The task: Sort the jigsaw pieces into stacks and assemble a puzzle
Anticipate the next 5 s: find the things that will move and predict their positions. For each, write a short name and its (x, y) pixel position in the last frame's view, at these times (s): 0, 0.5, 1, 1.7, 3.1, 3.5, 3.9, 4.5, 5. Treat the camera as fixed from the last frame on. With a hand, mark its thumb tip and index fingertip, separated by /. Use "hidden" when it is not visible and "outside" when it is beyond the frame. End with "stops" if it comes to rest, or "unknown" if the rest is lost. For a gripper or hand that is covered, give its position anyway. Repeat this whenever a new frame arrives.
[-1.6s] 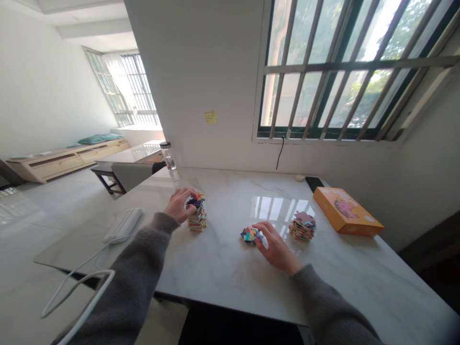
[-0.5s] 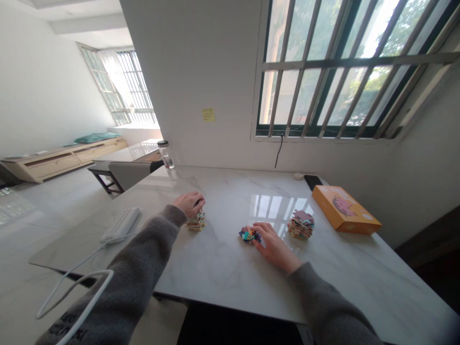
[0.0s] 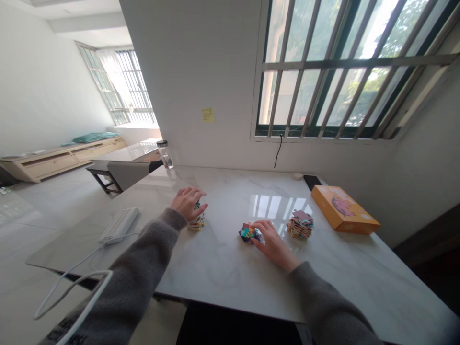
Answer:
green and orange jigsaw piece: (247, 233) (246, 237) (204, 204) (191, 202) (191, 202) hidden hidden hidden hidden
purple and red jigsaw piece: hidden hidden (247, 234) (247, 234) (235, 237) (191, 199) stops
left hand: (207, 204)/(207, 198) (236, 246)/(243, 235) (197, 212)/(202, 205) (183, 207)/(187, 201) (228, 244)/(236, 239) (187, 207)/(192, 201) (188, 206)/(192, 201) (233, 239)/(239, 234) (243, 244)/(247, 236)
right hand: (253, 239)/(249, 230) (250, 246)/(246, 232) (256, 237)/(251, 224) (256, 235)/(250, 224) (254, 238)/(250, 224) (255, 236)/(251, 222) (256, 236)/(254, 218) (251, 243)/(247, 235) (252, 243)/(248, 235)

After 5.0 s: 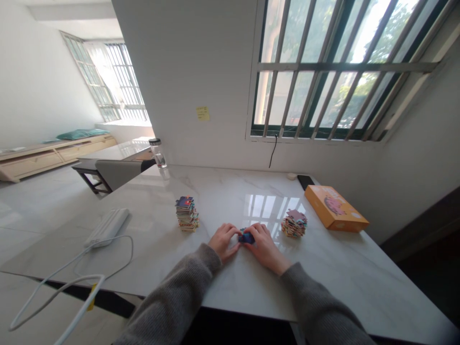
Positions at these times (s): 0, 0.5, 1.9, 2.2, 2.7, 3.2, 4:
blue jigsaw piece: (246, 237) (243, 238) (183, 203) stops
dark multicolored jigsaw piece: hidden hidden (246, 233) (245, 234) (243, 236) (245, 235) (296, 212)
left hand: (238, 244)/(242, 237) (236, 246)/(239, 238) (184, 209)/(187, 204) (231, 244)/(237, 232) (238, 247)/(243, 237) (239, 245)/(243, 232) (236, 246)/(242, 232)
right hand: (247, 243)/(243, 235) (246, 246)/(242, 230) (249, 243)/(244, 226) (247, 242)/(244, 226) (245, 238)/(244, 232) (248, 232)/(250, 235) (295, 220)/(294, 213)

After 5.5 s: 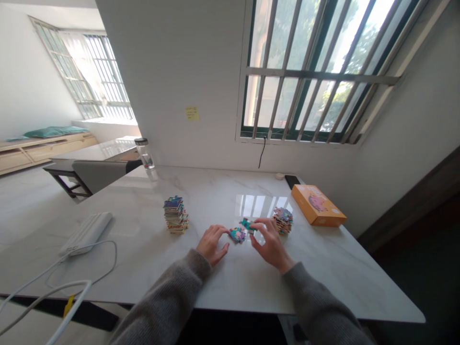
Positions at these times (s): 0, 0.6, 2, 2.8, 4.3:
teal and white jigsaw piece: (247, 224) (284, 214) stops
teal and purple jigsaw piece: (237, 235) (237, 234) (239, 234) (241, 236) (174, 201)
left hand: (226, 243)/(230, 234) (237, 244)/(236, 233) (238, 240)/(236, 234) (231, 248)/(238, 240) (195, 220)/(196, 218)
right hand: (255, 233)/(252, 226) (283, 216)/(284, 212) (247, 235)/(244, 230) (248, 232)/(246, 224) (249, 237)/(243, 234)

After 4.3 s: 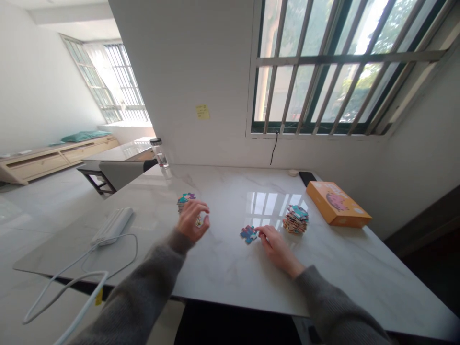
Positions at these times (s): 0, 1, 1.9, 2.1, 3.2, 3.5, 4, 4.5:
blue and pink jigsaw piece: (249, 233) (251, 234) (298, 211) (297, 210) (297, 210) (297, 210) hidden hidden
blue and orange jigsaw piece: hidden hidden (249, 232) (249, 232) (253, 240) (254, 238) (299, 207) (297, 211)
left hand: (206, 216)/(208, 215) (244, 244)/(248, 233) (245, 241)/(246, 232) (247, 242)/(249, 231) (248, 245)/(252, 236) (248, 244)/(252, 231) (248, 241)/(252, 234) (258, 216)/(262, 215)
right hand: (261, 235)/(254, 232) (256, 243)/(252, 233) (300, 214)/(300, 210) (285, 225)/(279, 218) (258, 247)/(251, 240) (263, 244)/(251, 233) (303, 214)/(297, 206) (311, 206)/(305, 204)

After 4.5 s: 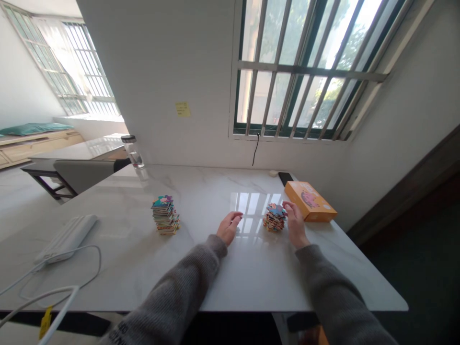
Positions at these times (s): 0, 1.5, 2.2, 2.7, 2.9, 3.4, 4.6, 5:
blue and orange jigsaw piece: (275, 210) (276, 210) (278, 209) (284, 205) stops
short stack of jigsaw pieces: (274, 218) (275, 218) (277, 216) (282, 212) stops
bunch of orange-backed jigsaw pieces: hidden hidden hidden hidden hidden (164, 205) (166, 206) (166, 196)
right hand: (288, 205)/(283, 203) (294, 209)/(283, 205) (298, 214)/(290, 211) (300, 210)/(297, 208) (301, 212)/(297, 209) (261, 232)/(254, 229) (241, 236)/(235, 235) (243, 234)/(237, 232)

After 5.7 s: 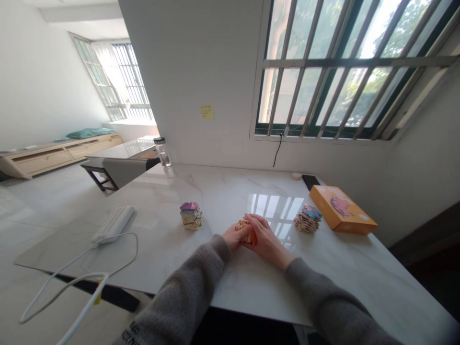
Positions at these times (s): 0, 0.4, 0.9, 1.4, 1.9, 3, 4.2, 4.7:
bunch of orange-backed jigsaw pieces: (245, 231) (250, 233) (249, 234) (249, 235) (248, 235) (249, 236) (269, 240) (269, 240)
bunch of colorful jigsaw pieces: (190, 209) (190, 209) (190, 209) (190, 209) (190, 209) (228, 227) (229, 228) (226, 226)
right hand: (243, 243)/(245, 216) (248, 240)/(246, 224) (246, 245)/(246, 226) (258, 233)/(254, 221) (258, 232)/(253, 223) (262, 230)/(256, 219) (233, 236)/(230, 219) (240, 229)/(240, 223)

